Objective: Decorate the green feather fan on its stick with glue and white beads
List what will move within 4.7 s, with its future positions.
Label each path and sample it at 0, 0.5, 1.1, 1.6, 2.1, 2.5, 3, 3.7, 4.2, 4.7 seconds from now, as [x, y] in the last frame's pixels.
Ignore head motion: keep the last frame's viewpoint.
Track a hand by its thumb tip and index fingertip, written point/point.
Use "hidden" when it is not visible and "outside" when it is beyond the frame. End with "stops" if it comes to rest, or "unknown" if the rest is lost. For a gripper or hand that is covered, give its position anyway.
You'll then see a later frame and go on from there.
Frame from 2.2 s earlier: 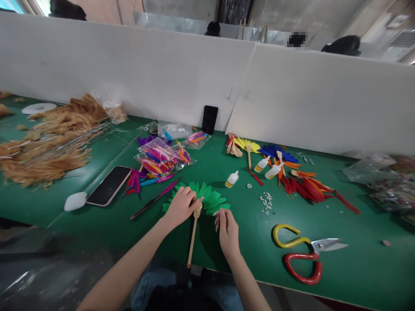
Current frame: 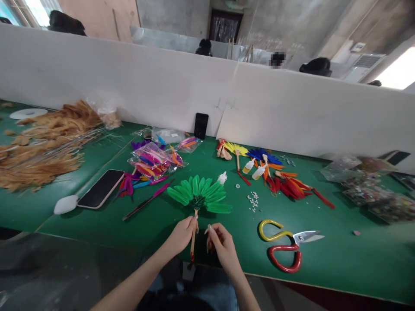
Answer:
left hand: [197, 216]/[196, 230] [191, 224]/[185, 234] [211, 224]/[214, 205] unknown
right hand: [210, 228]/[210, 236] [220, 224]/[216, 236] [230, 192]/[233, 195] [220, 194]/[229, 194] [227, 191]/[232, 193] [230, 191]/[234, 192] [240, 193]/[238, 196] [230, 211]/[228, 197] [229, 214]/[227, 201] [243, 229]/[242, 224]

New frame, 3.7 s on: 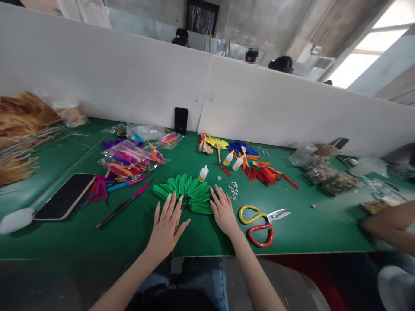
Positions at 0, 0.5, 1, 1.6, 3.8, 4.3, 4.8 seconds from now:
small white glue bottle with yellow label: [204, 174] [204, 174] [204, 174] [204, 174] [152, 214] [151, 215] [146, 212]
left hand: [187, 222]/[184, 201] [188, 228]/[193, 210] [190, 231]/[190, 210] [166, 219]/[168, 205] [163, 218]/[158, 213] [163, 218]/[159, 215] [157, 215]/[151, 209]
right hand: [212, 204]/[210, 190] [212, 206]/[209, 194] [224, 218]/[223, 214] [239, 248]/[243, 257] unknown

